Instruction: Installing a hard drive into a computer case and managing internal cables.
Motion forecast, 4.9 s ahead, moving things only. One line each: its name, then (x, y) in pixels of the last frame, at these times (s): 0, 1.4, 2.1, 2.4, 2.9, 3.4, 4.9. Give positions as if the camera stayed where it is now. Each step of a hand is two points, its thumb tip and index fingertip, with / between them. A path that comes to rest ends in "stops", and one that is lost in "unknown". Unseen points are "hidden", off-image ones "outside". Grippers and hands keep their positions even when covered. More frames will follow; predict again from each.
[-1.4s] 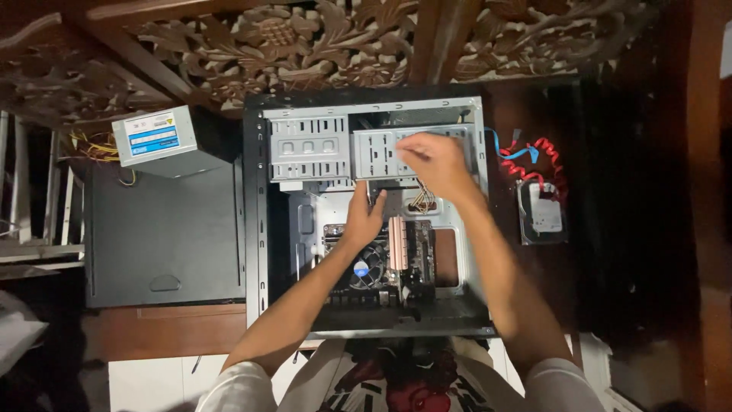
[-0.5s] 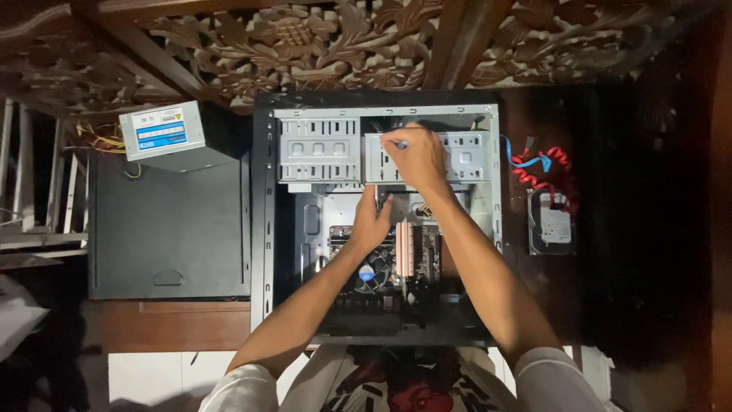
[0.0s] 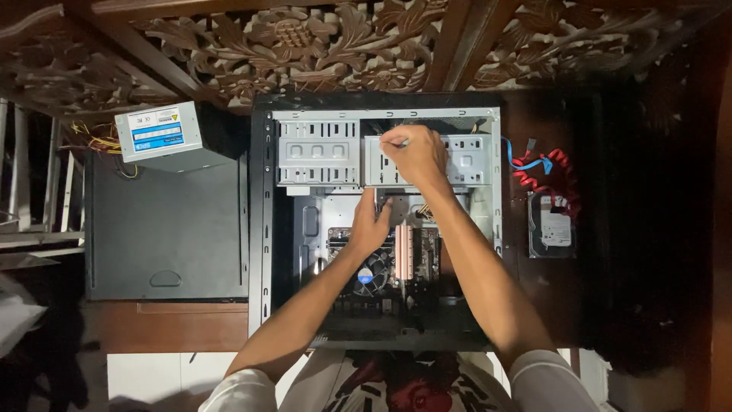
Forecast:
right hand: (384, 147)/(380, 141) (396, 143)/(389, 137) (398, 145)/(381, 145) (400, 141)/(386, 138) (401, 144)/(382, 145) (400, 143)/(384, 146) (512, 176)/(509, 166)

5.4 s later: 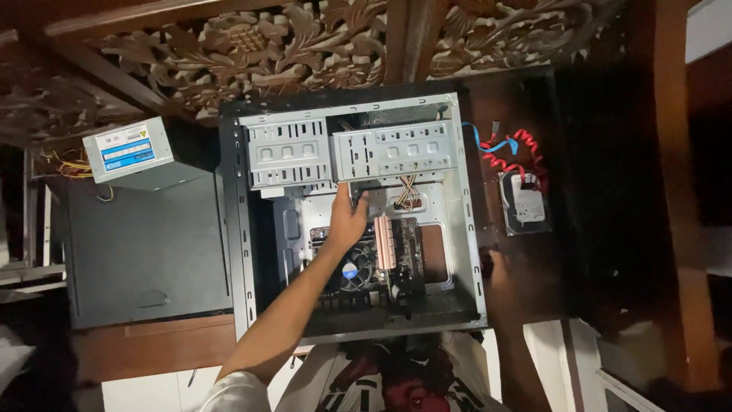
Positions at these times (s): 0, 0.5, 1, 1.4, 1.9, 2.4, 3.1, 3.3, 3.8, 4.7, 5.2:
red and white handled screwdriver: hidden (573, 205) (380, 129) (382, 130) (379, 132) (402, 119) (407, 114) (406, 115) (407, 115) (404, 116) (400, 117)
left hand: (358, 196)/(343, 167) (363, 193)/(360, 191) (359, 194)/(350, 171) (360, 195)/(348, 170) (360, 193)/(349, 169) (362, 198)/(349, 171) (346, 172)/(344, 166) (348, 157)/(347, 142) stops
right hand: (483, 255)/(489, 249) (555, 216)/(560, 208) (353, 136)/(372, 133) (356, 135)/(377, 131) (361, 134)/(372, 129) (382, 125)/(399, 117) (400, 118)/(410, 111) (398, 118)/(412, 108) (396, 119)/(413, 107) (396, 119)/(407, 111) (383, 122)/(401, 111)

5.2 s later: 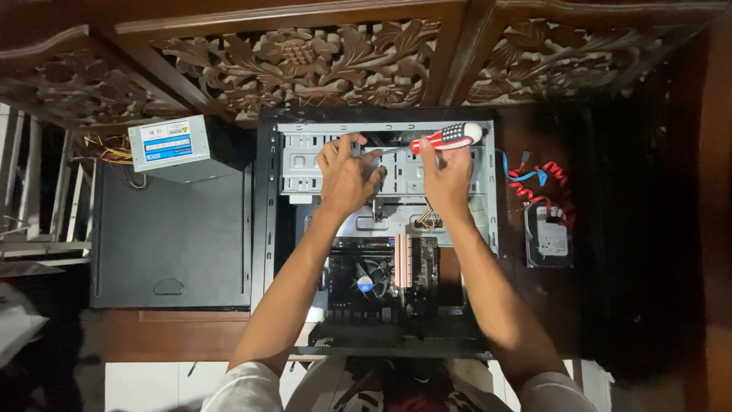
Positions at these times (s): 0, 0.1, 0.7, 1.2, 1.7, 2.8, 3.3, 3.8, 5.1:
red and white handled screwdriver: (437, 141) (427, 136) (375, 117) (375, 129) (379, 137) (376, 136) (382, 126) (373, 122) (381, 137)
left hand: (380, 173)/(380, 155) (381, 171)/(381, 154) (390, 150)/(375, 145) (383, 146)/(374, 147) (389, 157)/(377, 147) (387, 147)/(378, 152) (384, 149)/(379, 152) (383, 149)/(373, 154) (378, 228)/(365, 213)
right hand: (420, 143)/(438, 134) (411, 143)/(426, 128) (367, 118)/(372, 95) (369, 143)/(360, 106) (359, 111)/(394, 102) (366, 123)/(390, 109) (384, 126)/(390, 112) (382, 125)/(383, 97) (393, 128)/(393, 125)

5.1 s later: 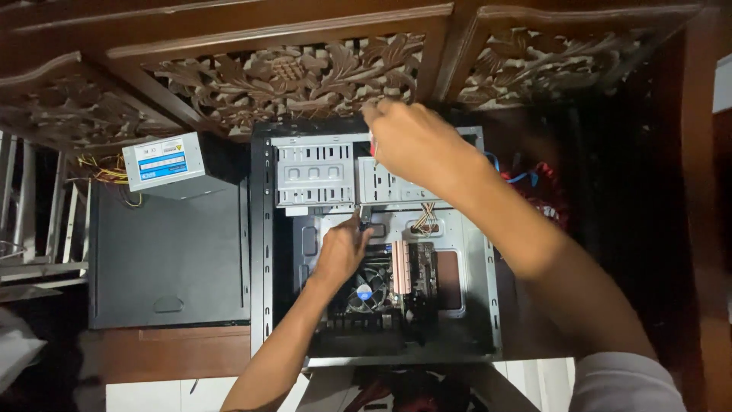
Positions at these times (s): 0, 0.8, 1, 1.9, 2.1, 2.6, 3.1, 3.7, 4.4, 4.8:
red and white handled screwdriver: (373, 147) (363, 153) (366, 154) (366, 160) (384, 165) (637, 309) (531, 313) (522, 306) stops
left hand: (374, 235)/(362, 221) (386, 235)/(369, 220) (386, 235)/(368, 216) (386, 237)/(369, 215) (377, 233)/(368, 206) (379, 231)/(369, 208) stops
right hand: (384, 137)/(384, 135) (382, 147)/(381, 133) (378, 143)/(383, 132) (373, 146)/(372, 113) (393, 144)/(385, 119) (556, 299)/(566, 282) (505, 304)/(513, 293) (507, 270)/(510, 267) (540, 249)/(528, 247) (530, 241)/(527, 249)

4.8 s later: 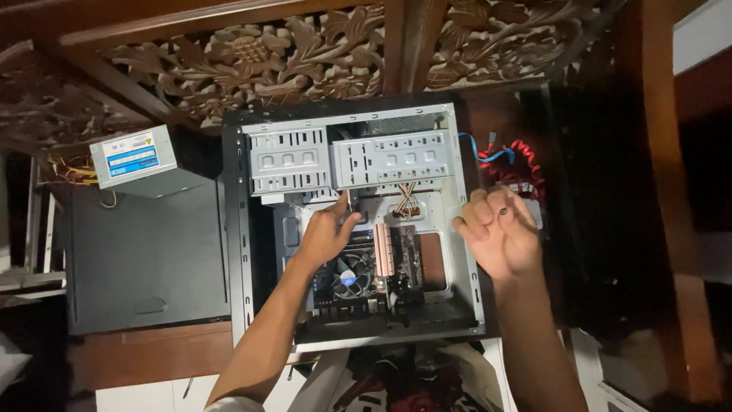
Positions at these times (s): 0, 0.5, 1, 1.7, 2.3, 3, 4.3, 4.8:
small metal screw: (503, 212) (382, 170) (349, 170) (348, 177) hidden hidden hidden hidden
right hand: (501, 206)/(499, 215) (393, 179)/(385, 171) (355, 176)/(351, 173) (350, 176)/(349, 177) (348, 171)/(352, 173) stops

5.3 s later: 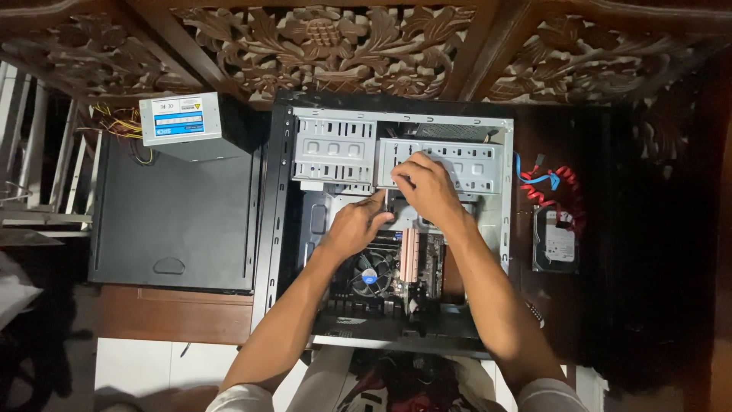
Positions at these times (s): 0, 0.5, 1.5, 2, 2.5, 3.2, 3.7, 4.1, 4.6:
red and white handled screwdriver: (534, 312) (534, 312) (534, 312) (534, 312) (534, 312) (594, 322) (460, 195) (420, 168) (427, 161)
left hand: (392, 214)/(386, 195) (388, 216)/(383, 197) (388, 216)/(383, 198) (391, 214)/(385, 194) (394, 217)/(385, 198) (396, 221)/(379, 204) (398, 218)/(395, 180) stops
right hand: (397, 172)/(392, 175) (400, 171)/(393, 174) (396, 172)/(396, 178) (394, 176)/(401, 180) (548, 247)/(545, 250) (594, 349)/(606, 323) (464, 187)/(491, 164) (432, 173)/(447, 149) (433, 169)/(449, 147)

